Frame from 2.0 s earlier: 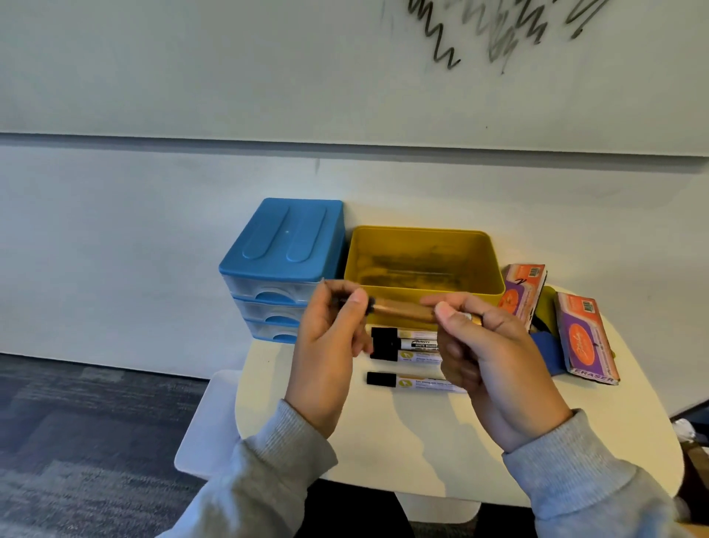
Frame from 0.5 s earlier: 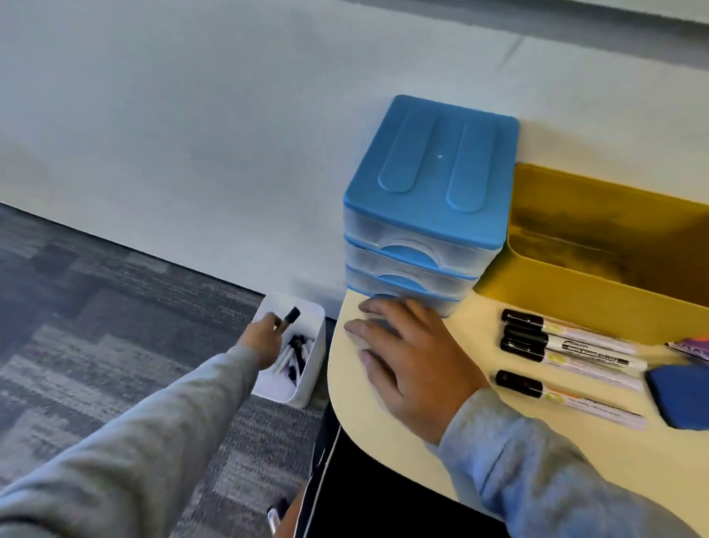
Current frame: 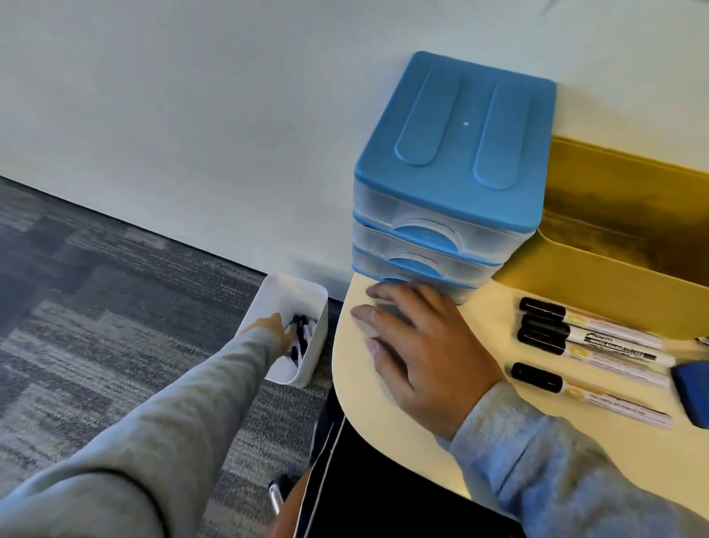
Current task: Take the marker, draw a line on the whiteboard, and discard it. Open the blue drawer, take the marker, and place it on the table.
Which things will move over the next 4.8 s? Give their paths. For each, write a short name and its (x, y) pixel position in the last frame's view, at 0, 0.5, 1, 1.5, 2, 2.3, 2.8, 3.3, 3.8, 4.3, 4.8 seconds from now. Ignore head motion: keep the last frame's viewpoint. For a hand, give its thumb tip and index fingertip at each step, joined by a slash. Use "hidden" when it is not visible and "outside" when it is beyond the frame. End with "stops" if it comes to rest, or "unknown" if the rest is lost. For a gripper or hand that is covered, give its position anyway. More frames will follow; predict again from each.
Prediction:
gold marker with black cap: (292, 324) (299, 342) stops
blue drawer unit: (452, 177) (452, 177) (455, 184) (475, 203) (483, 191) stops
clear plastic drawer: (421, 257) (421, 257) (421, 257) (421, 257) (448, 268) (449, 263) (448, 285) (436, 345) (452, 368) stops
white marker with black cap: hidden hidden hidden hidden hidden hidden hidden (412, 303) (412, 303) (413, 319) (417, 318)
black-capped marker with yellow label: hidden hidden hidden hidden hidden hidden hidden (458, 340) (458, 340) (458, 340) (461, 365)
left hand: (292, 328)/(277, 324) (305, 285)/(309, 284) (354, 155)/(389, 150) (393, 164)/(400, 155) (416, 227)/(419, 252) (421, 214)/(401, 235) (414, 232)/(390, 236) (380, 335)/(355, 325) (352, 321)/(317, 303) (399, 291)/(434, 281) (382, 261)/(420, 281)
right hand: (374, 340)/(358, 314) (377, 340)/(362, 315) (445, 333)/(423, 311) (522, 298)/(560, 203) (507, 278)/(513, 182) (518, 274)/(506, 182) (550, 271)/(509, 180) (558, 270)/(506, 179) (546, 267)/(506, 179) (543, 245)/(515, 173) (534, 281)/(511, 252)

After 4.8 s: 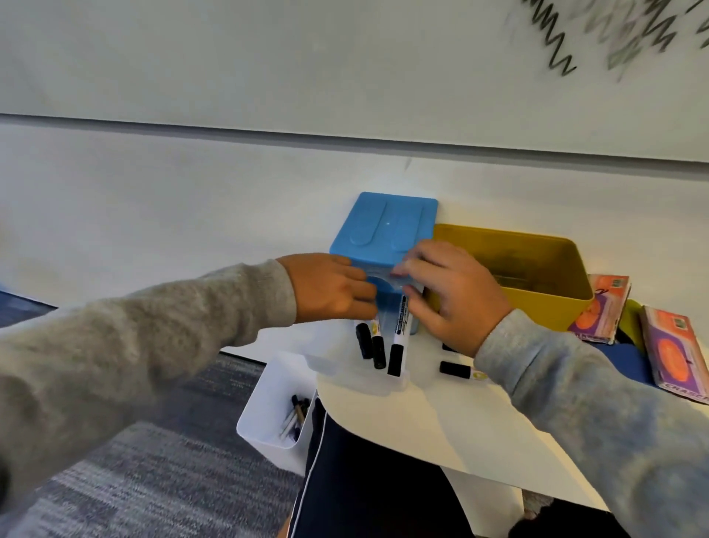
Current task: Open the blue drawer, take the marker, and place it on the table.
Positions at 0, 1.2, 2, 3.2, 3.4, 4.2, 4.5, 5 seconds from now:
white marker with black cap: (362, 331) (359, 223) (499, 370) (497, 382) stops
black-capped marker with yellow label: (377, 338) (451, 290) (511, 366) (501, 370) stops
white marker with black cap: (400, 336) (400, 336) (400, 336) (400, 336) (400, 336) (391, 334) (386, 323) (507, 351)
left hand: (338, 299)/(359, 306) (367, 241)/(369, 212) (484, 371)/(493, 358) (505, 346)/(503, 334) (431, 311)/(423, 310) (404, 337)/(392, 316) (385, 330)/(385, 312) (484, 359)/(488, 337)
right hand: (406, 288)/(395, 276) (442, 305)/(451, 293) (521, 385)/(508, 356) (552, 342)/(533, 335) (531, 339)/(512, 333) (499, 390)/(490, 373) (501, 390)/(493, 373) (555, 361)/(529, 352)

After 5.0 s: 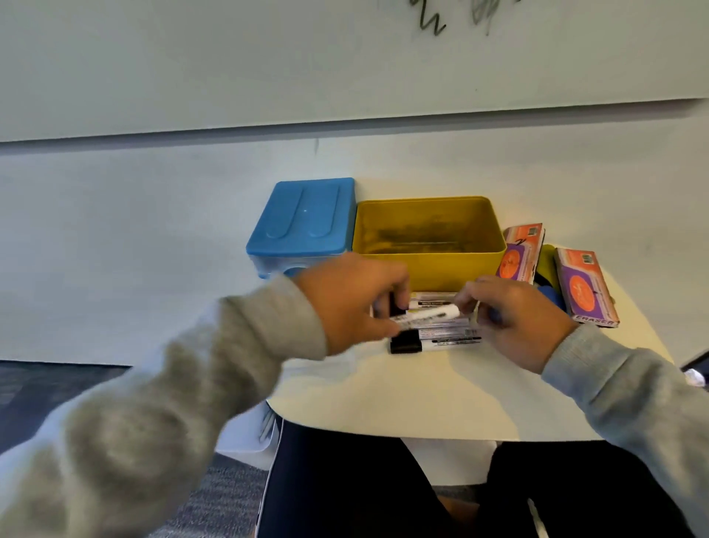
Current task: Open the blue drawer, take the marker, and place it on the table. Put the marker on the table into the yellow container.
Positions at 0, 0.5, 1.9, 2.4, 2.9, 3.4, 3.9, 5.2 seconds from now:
clear plastic drawer: (294, 318) (294, 318) (278, 333) (287, 290) (310, 279) stops
white marker with black cap: (419, 317) (449, 362) hidden hidden (427, 401) stops
left hand: (401, 329)/(403, 307) (432, 353)/(439, 338) (278, 387)/(249, 264) (284, 298)/(252, 234) (308, 278)/(285, 219) (353, 262)/(333, 214) (354, 261)/(335, 217) (410, 305)/(412, 301)
right hand: (479, 316)/(454, 312) (453, 365)/(440, 351) (315, 376)/(339, 239) (329, 302)/(335, 232) (359, 235)/(360, 228) (392, 234)/(416, 248) (393, 230)/(426, 259) (453, 291)/(445, 295)

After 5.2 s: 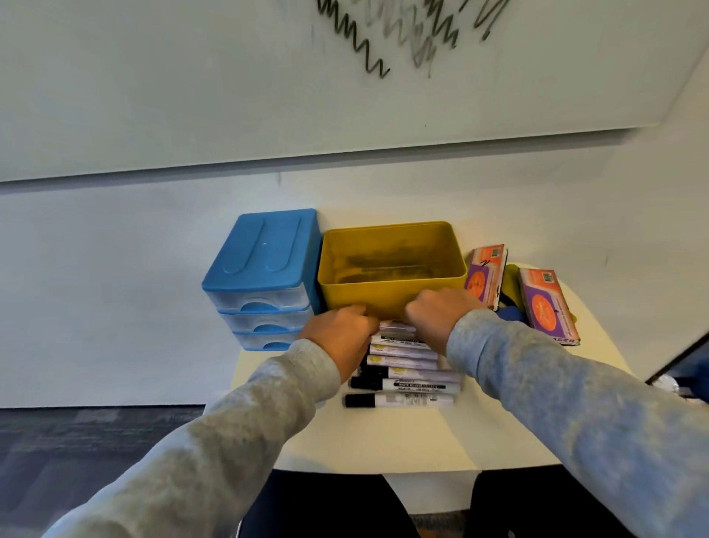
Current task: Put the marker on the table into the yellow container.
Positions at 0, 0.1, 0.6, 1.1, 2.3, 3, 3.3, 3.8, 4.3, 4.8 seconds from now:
black-capped marker with yellow label: (393, 326) (395, 326) (404, 319) (396, 323) (381, 260) (382, 276) stops
white marker with black cap: (397, 342) (397, 342) (397, 342) (397, 342) (399, 340) (386, 257) (390, 265) (381, 266) stops
black-capped marker with yellow label: (397, 352) (397, 352) (397, 352) (397, 352) (397, 352) (397, 352) (397, 352) (397, 352) (394, 341) (389, 245)
left hand: (380, 333)/(382, 328) (377, 330)/(380, 330) (383, 337)/(385, 320) (380, 338)/(383, 320) (373, 335)/(375, 329) (355, 255)/(353, 246) (351, 257)/(357, 256) (375, 244)/(375, 235) (386, 331)/(379, 320) (384, 361)/(382, 348)
right hand: (422, 317)/(415, 320) (418, 319)/(414, 320) (425, 316)/(423, 312) (413, 324)/(411, 314) (407, 256)/(408, 253) (436, 215)/(433, 219) (431, 231)/(432, 237) (401, 332)/(398, 325) (410, 342)/(413, 340) (412, 248)/(413, 243)

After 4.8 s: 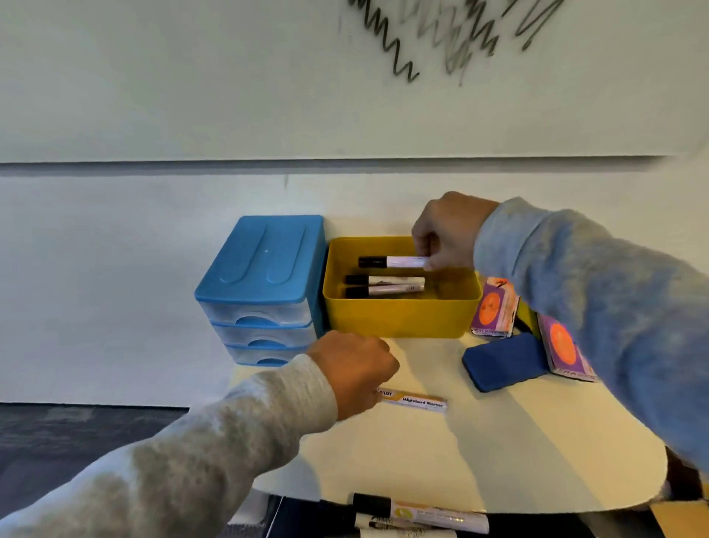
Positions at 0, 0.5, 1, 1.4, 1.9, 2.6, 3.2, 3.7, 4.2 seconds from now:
black-capped marker with yellow label: (399, 262) (391, 280) hidden hidden hidden hidden hidden hidden hidden
black-capped marker with yellow label: (399, 398) (405, 331) (403, 286) (398, 290) hidden hidden hidden hidden hidden
white marker with black cap: (401, 534) (401, 534) (401, 534) (401, 534) (401, 534) outside outside (408, 427) (394, 260)
black-capped marker with yellow label: (420, 514) (420, 514) (420, 514) (420, 514) (406, 530) (425, 487) (429, 483) (431, 313) hidden
white marker with black cap: (379, 521) (379, 521) (379, 521) (379, 521) (379, 521) (388, 528) (382, 518) (391, 402) (381, 250)
left hand: (388, 387)/(385, 371) (389, 329)/(383, 322) (383, 279)/(377, 272) (392, 290)/(387, 282) (379, 446)/(369, 438) outside/(370, 525) outside/(379, 533) (367, 421)/(371, 412) (365, 260)/(362, 261)
right hand: (423, 267)/(424, 261) (406, 273)/(408, 268) (461, 266)/(465, 265) (416, 391)/(420, 385) outside/(406, 492) (440, 475)/(443, 468) (434, 471)/(437, 461) (439, 323)/(445, 316) (408, 254)/(396, 259)

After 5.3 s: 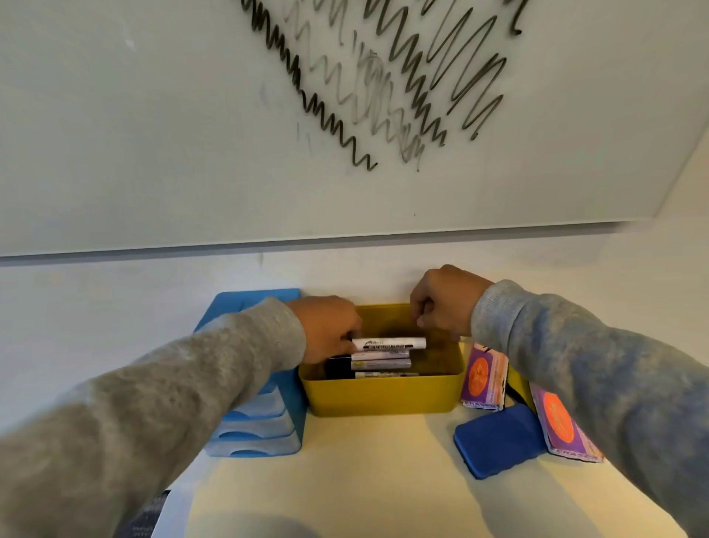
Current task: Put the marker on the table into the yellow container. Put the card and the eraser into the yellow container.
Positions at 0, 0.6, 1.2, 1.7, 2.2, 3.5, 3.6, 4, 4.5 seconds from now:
orange and purple card-sleeved eraser: (484, 377) (484, 377) (484, 377) (484, 377) (484, 377) (488, 288) (464, 290) (421, 321) (425, 334)
orange and purple card-sleeved eraser: (563, 422) (563, 422) (563, 422) (563, 422) (563, 422) (567, 354) (553, 330) (511, 292) (465, 301)
left hand: (359, 345)/(354, 339) (392, 371)/(419, 358) (376, 386)/(417, 376) (405, 360)/(418, 342) (508, 345)/(492, 325) (498, 287)/(491, 229) (473, 293)/(467, 232) (428, 334)/(430, 282) (430, 337)/(435, 279)
right hand: (419, 316)/(417, 321) (433, 329)/(424, 334) (439, 329)/(430, 332) (452, 315)/(440, 318) (543, 354)/(546, 339) (549, 311)/(543, 292) (540, 291)/(534, 263) (507, 263)/(503, 234) (456, 288)/(454, 263)

